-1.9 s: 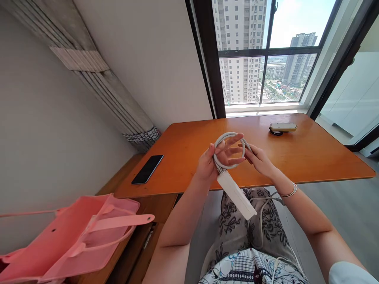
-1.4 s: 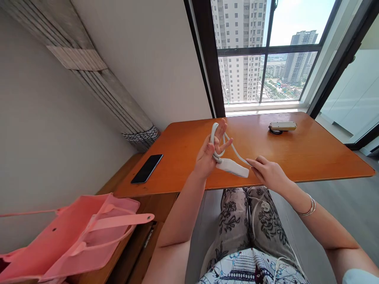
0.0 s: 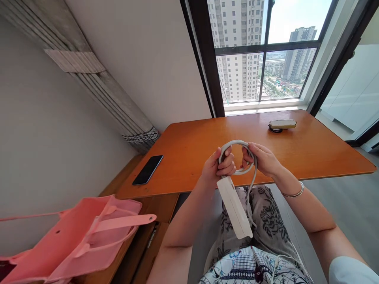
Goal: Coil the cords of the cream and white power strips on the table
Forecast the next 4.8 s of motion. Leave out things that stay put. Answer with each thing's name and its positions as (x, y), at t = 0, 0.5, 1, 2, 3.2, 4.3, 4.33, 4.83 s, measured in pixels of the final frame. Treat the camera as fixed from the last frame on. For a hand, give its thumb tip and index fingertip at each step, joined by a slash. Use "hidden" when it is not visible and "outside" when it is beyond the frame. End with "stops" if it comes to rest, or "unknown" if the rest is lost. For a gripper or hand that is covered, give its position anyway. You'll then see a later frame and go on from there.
white power strip with cord: (234, 207) (239, 209) (238, 210) (246, 207) (247, 201) (241, 187) (240, 187) (234, 182)
left hand: (220, 140)/(224, 158) (216, 141)/(222, 156) (217, 142)/(223, 159) (224, 144)/(227, 162) (227, 148)/(226, 165) (211, 143)/(215, 163) (210, 143)/(214, 163) (225, 159)/(228, 167)
right hand: (248, 143)/(243, 154) (253, 151)/(241, 153) (250, 155)/(245, 157) (251, 146)/(248, 157) (250, 149)/(240, 155) (239, 170)/(237, 168) (240, 170)/(237, 167) (244, 177)/(233, 169)

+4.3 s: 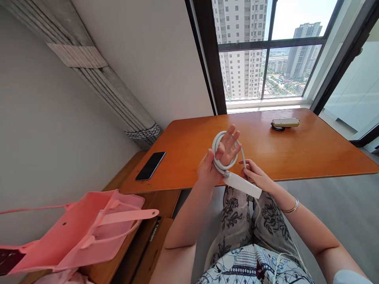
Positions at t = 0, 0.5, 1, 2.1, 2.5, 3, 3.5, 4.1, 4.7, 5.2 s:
white power strip with cord: (242, 185) (236, 179) (219, 163) (237, 213) (241, 209) (239, 188) (225, 168) (236, 220) (229, 218) (234, 185)
left hand: (213, 139)/(217, 160) (228, 156)/(231, 164) (210, 145)/(216, 146) (224, 142)/(228, 161) (231, 155)/(230, 165) (212, 151)/(221, 157) (224, 148)/(222, 149) (232, 157)/(243, 179) (207, 148)/(217, 167) (202, 143)/(213, 159)
right hand: (242, 168)/(239, 165) (246, 175)/(235, 167) (246, 185)/(236, 175) (250, 146)/(238, 148) (252, 145)/(244, 154) (244, 176)/(237, 166) (254, 179)/(244, 174) (240, 162)/(235, 157) (254, 151)/(246, 152) (251, 178)/(246, 158)

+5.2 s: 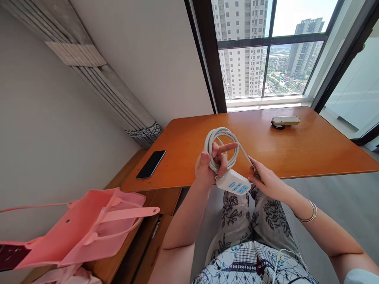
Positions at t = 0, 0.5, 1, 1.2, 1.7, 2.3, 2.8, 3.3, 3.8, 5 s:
white power strip with cord: (233, 183) (245, 188) (245, 196) (243, 205) (234, 203) (244, 195) (250, 179) (253, 153) (260, 154) (251, 158)
left hand: (201, 141)/(212, 157) (243, 179)/(246, 175) (245, 189)/(244, 185) (213, 159)/(225, 172) (221, 141)/(227, 157) (228, 143)/(230, 158) (214, 141)/(220, 159) (223, 146)/(226, 166) (226, 149)/(236, 150) (250, 152)/(247, 153)
right hand: (251, 176)/(245, 156) (247, 185)/(235, 166) (259, 165)/(237, 173) (257, 156)/(243, 152) (252, 148)/(248, 156) (258, 148)/(247, 157) (245, 195)/(243, 174) (263, 146)/(248, 148) (264, 148)/(258, 150) (252, 160)/(251, 151)

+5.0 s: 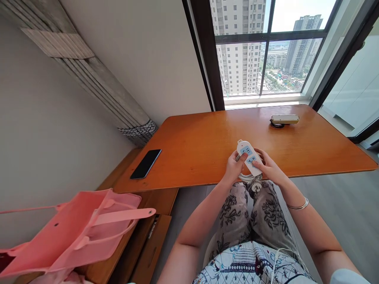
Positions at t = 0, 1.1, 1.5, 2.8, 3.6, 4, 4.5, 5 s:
white power strip with cord: (250, 158) (296, 135) stops
left hand: (248, 152)/(246, 153) (249, 158)/(249, 155) (249, 159)/(250, 156) (231, 139)/(232, 136) (227, 140)/(229, 138) stops
right hand: (251, 159)/(250, 150) (300, 133)/(300, 137) (286, 130)/(288, 126) (251, 141)/(249, 142) stops

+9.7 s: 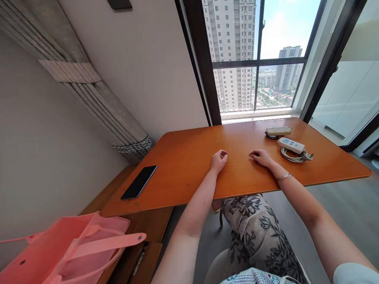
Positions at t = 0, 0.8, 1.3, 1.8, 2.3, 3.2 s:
white power strip with cord: (291, 145) (291, 145) (291, 145) (290, 145) (275, 147) (280, 139)
right hand: (250, 155)/(248, 157) (251, 155)/(249, 156) (256, 151)/(253, 150) (287, 152)/(292, 142) (273, 155)/(278, 150) (278, 137)/(278, 141)

